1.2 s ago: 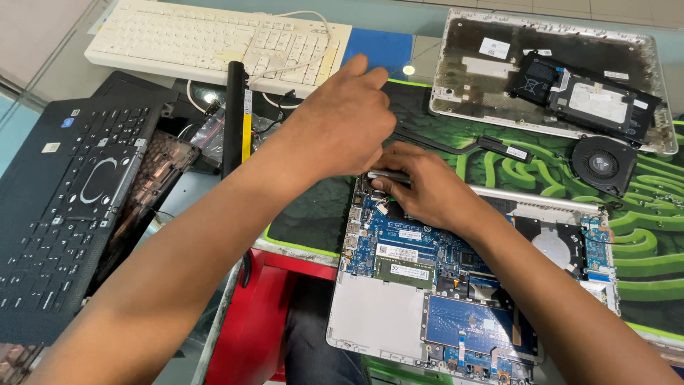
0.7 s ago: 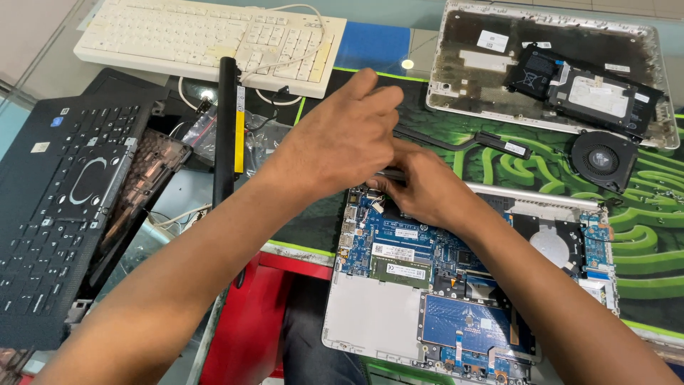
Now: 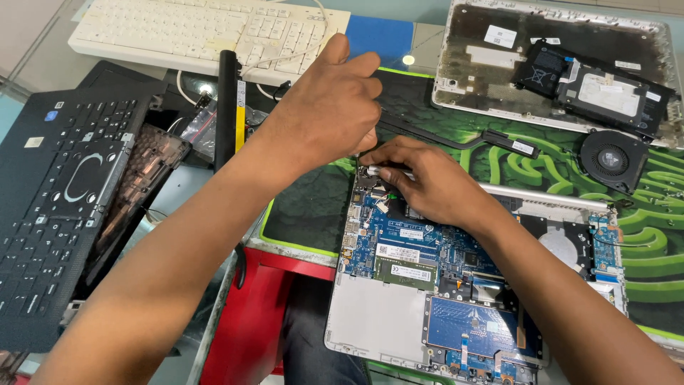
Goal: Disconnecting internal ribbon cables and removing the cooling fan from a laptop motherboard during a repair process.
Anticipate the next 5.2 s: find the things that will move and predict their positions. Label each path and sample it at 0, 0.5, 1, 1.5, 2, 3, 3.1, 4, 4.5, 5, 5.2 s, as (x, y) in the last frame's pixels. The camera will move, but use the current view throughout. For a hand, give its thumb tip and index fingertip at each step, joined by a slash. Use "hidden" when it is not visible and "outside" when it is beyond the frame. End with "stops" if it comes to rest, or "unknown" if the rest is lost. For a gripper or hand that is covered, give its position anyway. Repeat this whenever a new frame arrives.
lime-green handled screwdriver: (357, 158) (359, 155) (360, 151) (358, 143) hidden hidden hidden (362, 146) (373, 134) (364, 207) (364, 206)
left hand: (364, 116)/(348, 126) (382, 103)/(357, 129) (364, 110)/(347, 119) (357, 119)/(340, 118) (383, 130)/(355, 138) (386, 122)/(362, 148) (386, 127)/(363, 146) (366, 133)/(350, 119) (402, 165)/(335, 163) (376, 261)/(344, 236) (374, 255)/(346, 235)
right hand: (382, 171)/(363, 164) (381, 171)/(367, 164) (379, 173)/(363, 166) (379, 175)/(362, 166) (382, 172)/(373, 166) (381, 173)/(381, 178) (382, 173)/(381, 177) (383, 181)/(364, 165) (373, 187)/(369, 168) (370, 149)/(380, 165) (375, 145)/(374, 156)

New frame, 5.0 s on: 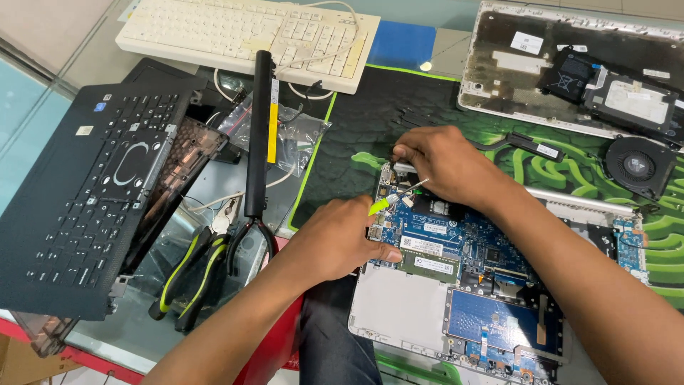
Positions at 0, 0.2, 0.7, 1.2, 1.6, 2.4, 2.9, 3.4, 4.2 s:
lime-green handled screwdriver: (387, 202) (388, 200) (392, 155) (410, 179) (406, 171) (394, 146) (356, 175) (367, 271) (349, 249)
opened silver laptop with blue motherboard: (494, 266) (493, 263) (493, 265) (493, 265) (493, 265) (493, 265) (493, 265) (490, 273) (503, 277)
left hand: (397, 254)/(366, 230) (396, 248)/(369, 228) (389, 179)/(390, 183) (399, 189)/(399, 184) (400, 180)/(399, 178) (395, 154)/(393, 156) (353, 190)/(329, 215) (369, 282)/(355, 272) (373, 265)/(351, 274)
right hand: (395, 146)/(403, 162) (400, 143)/(398, 153) (409, 201)/(402, 184) (421, 199)/(411, 192) (425, 187)/(417, 186) (424, 188)/(420, 180) (509, 232)/(500, 204) (617, 370)/(627, 340) (668, 355)/(641, 353)

